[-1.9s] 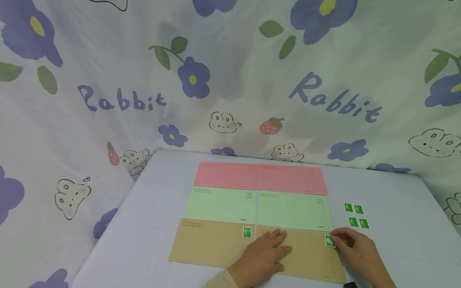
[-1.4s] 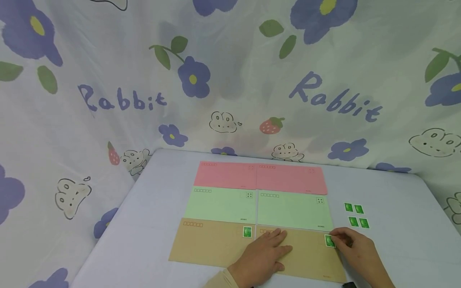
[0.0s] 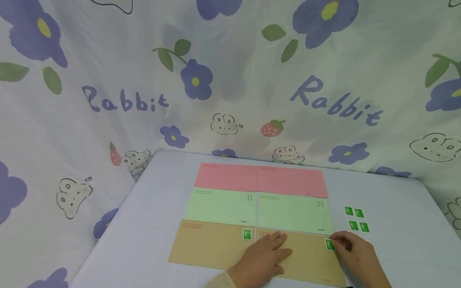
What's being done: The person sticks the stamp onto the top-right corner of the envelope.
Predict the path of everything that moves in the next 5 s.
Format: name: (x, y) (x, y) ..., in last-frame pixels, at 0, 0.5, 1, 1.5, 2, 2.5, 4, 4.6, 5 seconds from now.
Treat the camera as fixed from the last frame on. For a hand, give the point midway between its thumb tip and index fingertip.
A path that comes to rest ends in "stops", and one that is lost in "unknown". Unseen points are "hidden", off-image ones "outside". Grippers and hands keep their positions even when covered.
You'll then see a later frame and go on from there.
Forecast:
right hand: (327, 242) (327, 243) (327, 243) (326, 243) (326, 242) (326, 241) (327, 240) (335, 234) (344, 229)

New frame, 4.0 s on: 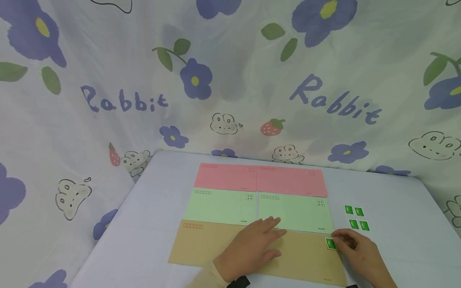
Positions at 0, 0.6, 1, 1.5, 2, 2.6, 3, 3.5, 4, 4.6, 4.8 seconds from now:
left hand: (276, 244) (260, 225) (247, 214) (233, 205) (221, 201) (210, 199) (205, 201) (203, 203) unknown
right hand: (328, 239) (335, 233) (344, 228) (349, 225) (352, 222) stops

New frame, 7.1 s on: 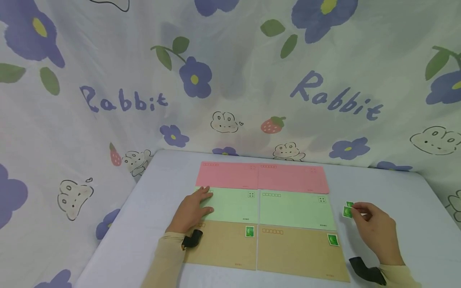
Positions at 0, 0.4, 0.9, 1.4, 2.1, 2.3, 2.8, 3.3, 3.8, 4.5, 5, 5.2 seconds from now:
green postage stamp: (348, 212) (343, 210) (334, 207) (326, 203) (317, 200) (314, 198) (306, 196) (299, 196) (292, 196) (284, 191) (277, 191) (273, 190)
right hand: (349, 209) (343, 206) (334, 204) (326, 199) (316, 197) (313, 196) (305, 194) (297, 194) (290, 193) (281, 189) (273, 188) (270, 187)

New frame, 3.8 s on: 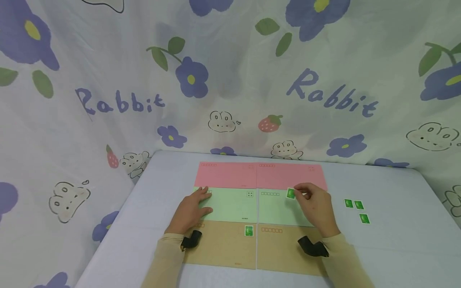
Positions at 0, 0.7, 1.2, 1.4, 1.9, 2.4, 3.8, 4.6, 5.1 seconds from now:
green postage stamp: (291, 194) (282, 188) (275, 188) (272, 188) (265, 191) (260, 191) (253, 193) stops
right hand: (288, 190) (279, 186) (272, 186) (268, 185) (260, 187) (255, 187) (247, 189) stops

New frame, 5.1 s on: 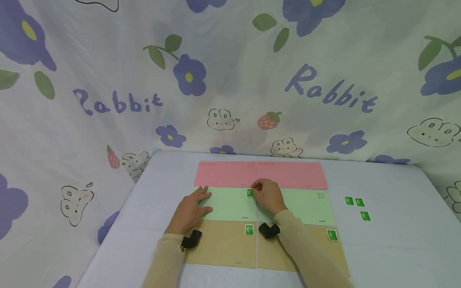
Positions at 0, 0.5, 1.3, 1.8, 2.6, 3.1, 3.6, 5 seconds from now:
right hand: (245, 189) (245, 190) (245, 190) (245, 190) (246, 186) (251, 184) (262, 183) (302, 189)

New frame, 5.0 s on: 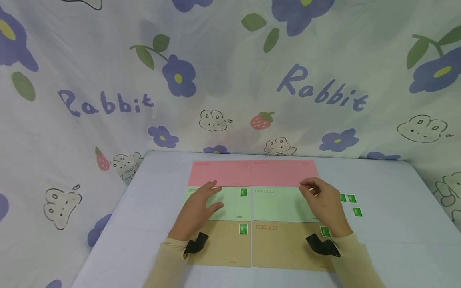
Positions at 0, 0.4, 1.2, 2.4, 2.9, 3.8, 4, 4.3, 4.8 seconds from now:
left hand: (214, 198) (221, 199) (244, 198) (258, 203) (257, 204) stops
right hand: (294, 187) (307, 188) (326, 189) (349, 194) (353, 199) (354, 207) stops

